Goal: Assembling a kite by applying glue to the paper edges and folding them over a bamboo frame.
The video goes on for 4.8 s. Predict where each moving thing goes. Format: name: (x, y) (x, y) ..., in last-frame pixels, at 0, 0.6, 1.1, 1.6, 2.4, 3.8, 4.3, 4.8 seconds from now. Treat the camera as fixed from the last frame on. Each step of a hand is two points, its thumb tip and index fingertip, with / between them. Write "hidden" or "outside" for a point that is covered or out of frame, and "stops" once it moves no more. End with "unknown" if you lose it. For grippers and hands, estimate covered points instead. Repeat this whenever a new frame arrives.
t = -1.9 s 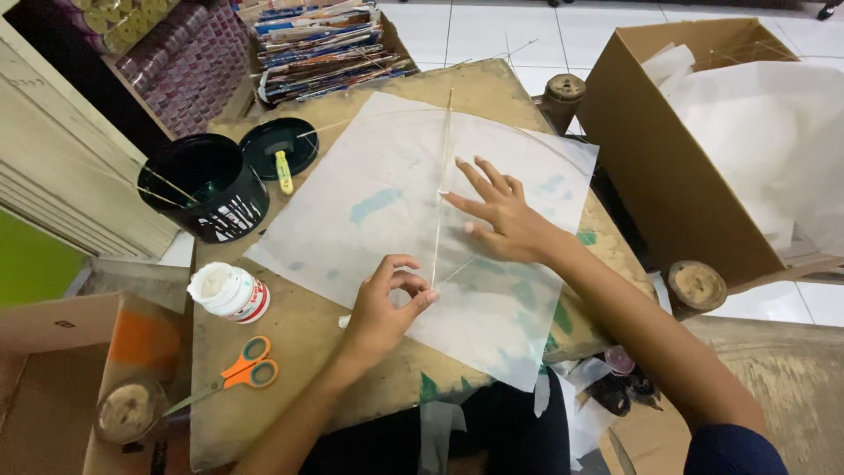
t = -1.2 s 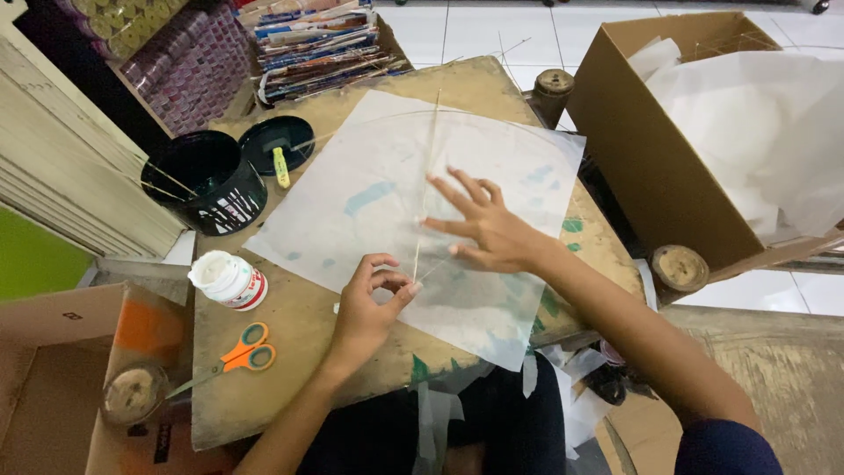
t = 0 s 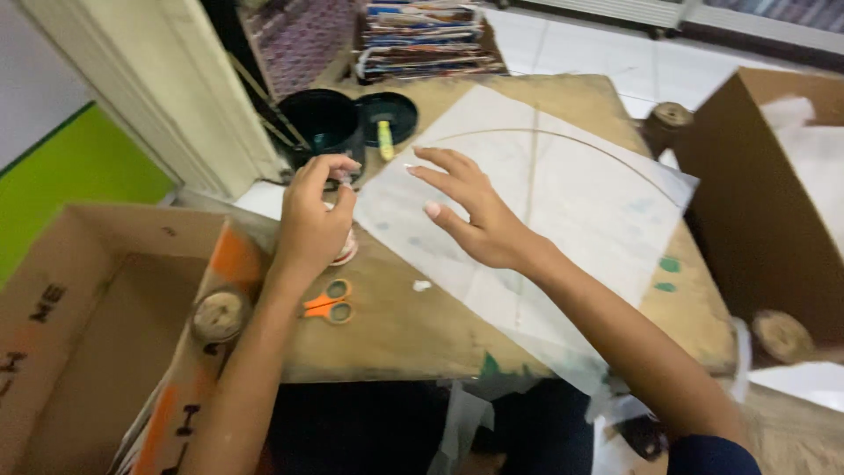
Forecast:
white glue jar with red label: (342, 247) (331, 230) (340, 209) (397, 200) (408, 221) (357, 219) (342, 228) (342, 228)
left hand: (347, 188)/(357, 171) (305, 247)/(313, 211) (343, 234)/(331, 187) (400, 219)/(394, 177) (409, 236)/(409, 196) (365, 253)/(316, 199) (464, 211)/(463, 187) (504, 224)/(506, 199)
right hand: (428, 209)/(408, 172) (345, 225)/(323, 196) (380, 239)/(350, 193) (442, 237)/(425, 209) (440, 253)/(425, 231) (405, 219)/(378, 202) (542, 202)/(532, 161) (559, 216)/(556, 179)

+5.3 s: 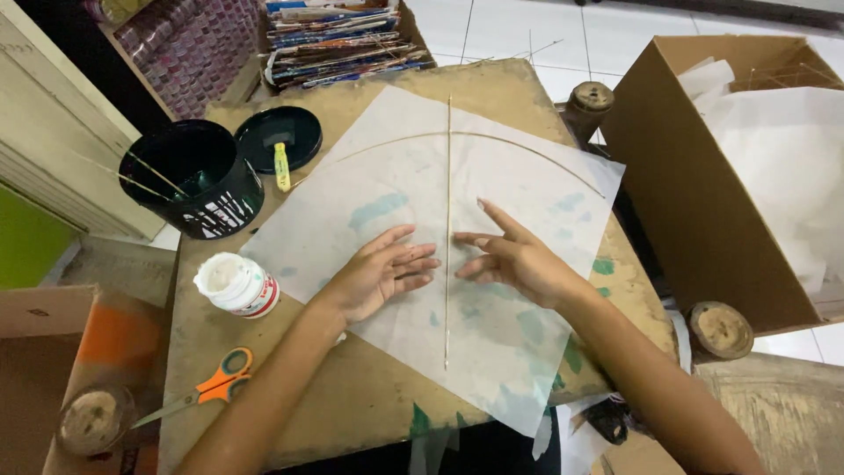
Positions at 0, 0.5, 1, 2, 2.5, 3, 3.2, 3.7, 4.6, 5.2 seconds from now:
bamboo kite frame: (448, 224) (439, 234) (436, 238) (432, 240) (430, 236) (431, 236) (430, 238) (428, 236) (429, 226) (437, 238)
left hand: (407, 246)/(413, 227) (398, 238)/(413, 234) (400, 246)/(410, 241) (408, 282)/(429, 263) (414, 285)/(427, 265) (415, 288)/(430, 272) (415, 288)/(429, 270) (413, 290)/(430, 269) (417, 294)/(433, 274) (424, 304)/(442, 285)
right hand: (485, 245)/(484, 202) (485, 230)/(472, 210) (485, 234)/(473, 205) (471, 244)/(430, 249) (473, 250)/(433, 253) (471, 241)/(432, 241) (470, 246)/(434, 242) (460, 249)/(430, 247) (456, 210)/(427, 204) (468, 246)/(429, 258)

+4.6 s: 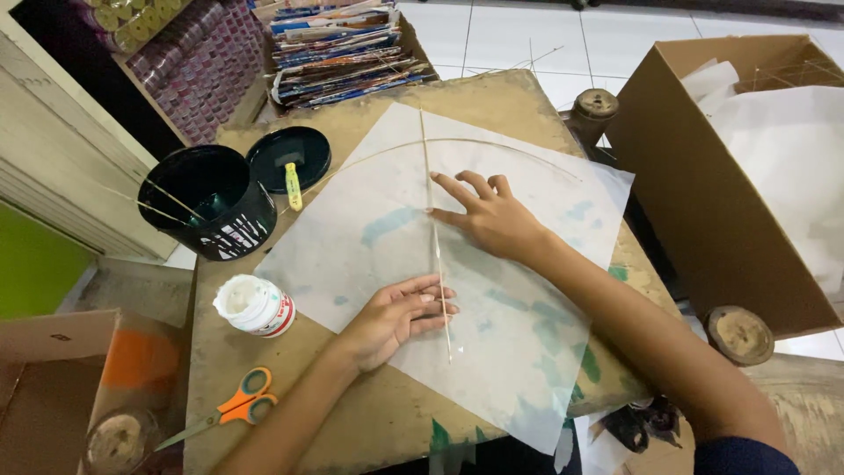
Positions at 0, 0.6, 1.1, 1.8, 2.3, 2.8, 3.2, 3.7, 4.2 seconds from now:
bamboo kite frame: (435, 231) (443, 242) (442, 240) (439, 242) (436, 242) (443, 243) stops
left hand: (427, 298)/(441, 278) (434, 307)/(451, 288) (432, 306)/(447, 281) (433, 308)/(447, 281) (434, 309)/(448, 284) (437, 312)/(450, 286) (442, 318)/(451, 289) (445, 326)/(451, 288) (438, 318)/(449, 288)
right hand: (461, 214)/(432, 209) (475, 248)/(437, 262) (488, 241)/(444, 246) (478, 248)/(442, 249) (467, 244)/(436, 241) (481, 203)/(441, 199) (477, 231)/(443, 233) (483, 244)/(444, 255) (481, 214)/(443, 212)

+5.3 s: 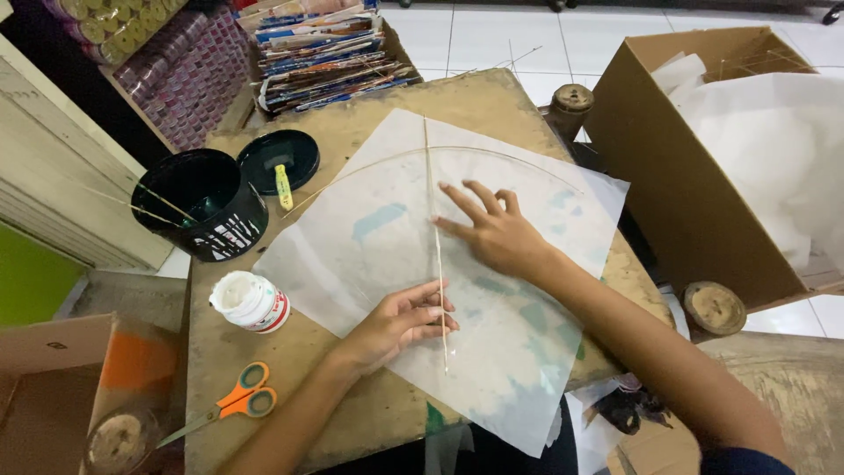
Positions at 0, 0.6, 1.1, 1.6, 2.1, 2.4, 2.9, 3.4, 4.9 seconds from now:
bamboo kite frame: (437, 240) (436, 240) (438, 241) (440, 240) (437, 241) (435, 253) (452, 268) (463, 251) (439, 251)
left hand: (436, 310)/(445, 282) (439, 312)/(448, 283) (439, 314)/(448, 282) (440, 317)/(450, 288) (448, 327)/(442, 276) (463, 337)/(433, 271) (469, 361)/(442, 281) (479, 365)/(457, 286) (241, 244)/(262, 224)
right hand: (470, 229)/(441, 220) (467, 207)/(437, 204) (465, 214)/(435, 210) (465, 188)/(431, 167) (499, 178)/(452, 152) (505, 188)/(459, 166) (461, 237)/(462, 192) (461, 210)/(477, 161) (441, 235)/(439, 160)

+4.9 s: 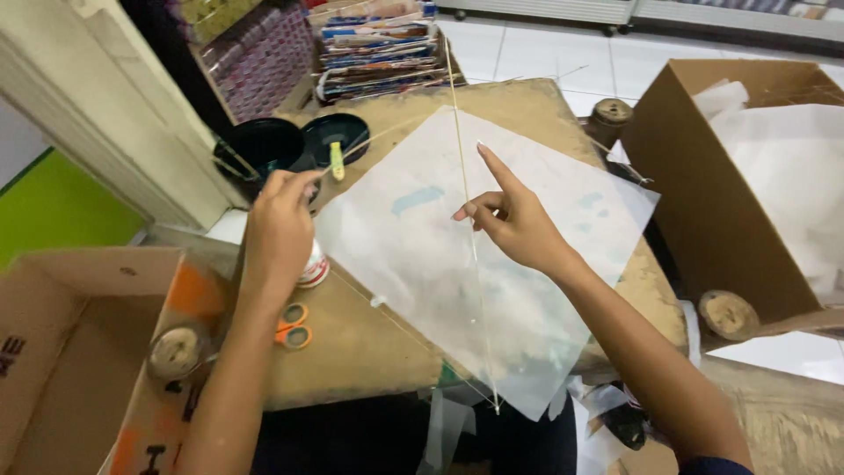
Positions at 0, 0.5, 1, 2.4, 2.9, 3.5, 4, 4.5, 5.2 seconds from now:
bamboo kite frame: (471, 224) (322, 258) (280, 242) (292, 238) (384, 201) (463, 174) (461, 188) stops
left hand: (303, 197)/(322, 182) (109, 266)/(135, 240) (75, 278)/(86, 244) (89, 266)/(104, 231) (190, 175)/(210, 155) (306, 106)/(324, 98) (312, 122)/(330, 107) (315, 124)/(333, 111) (309, 132)/(328, 121)
right hand: (474, 210)/(481, 144) (337, 234)/(320, 175) (317, 246)/(288, 217) (303, 234)/(289, 212) (400, 222)/(409, 150) (484, 174)/(476, 133) (501, 185)/(469, 189) (502, 147)/(475, 134) (506, 115)/(469, 90)

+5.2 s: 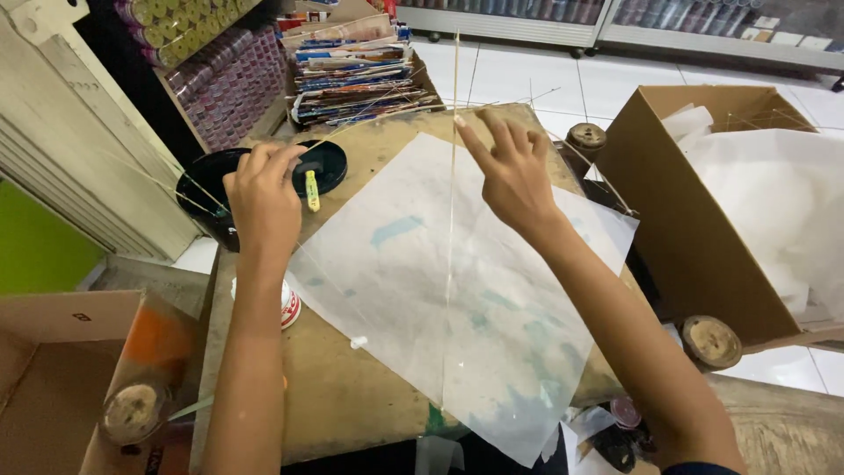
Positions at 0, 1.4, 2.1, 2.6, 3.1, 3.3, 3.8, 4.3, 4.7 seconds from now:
bamboo kite frame: (451, 224) (448, 229) (450, 229) (449, 228) (449, 229) (450, 228) (451, 231) (439, 243) (454, 239)
right hand: (495, 144)/(457, 120) (471, 234)/(451, 174) (482, 229)/(464, 168) (470, 229)/(447, 172) (484, 234)/(452, 197) (484, 237)/(443, 207) (482, 179)/(447, 144) (489, 196)/(448, 174) (498, 161)/(461, 139)

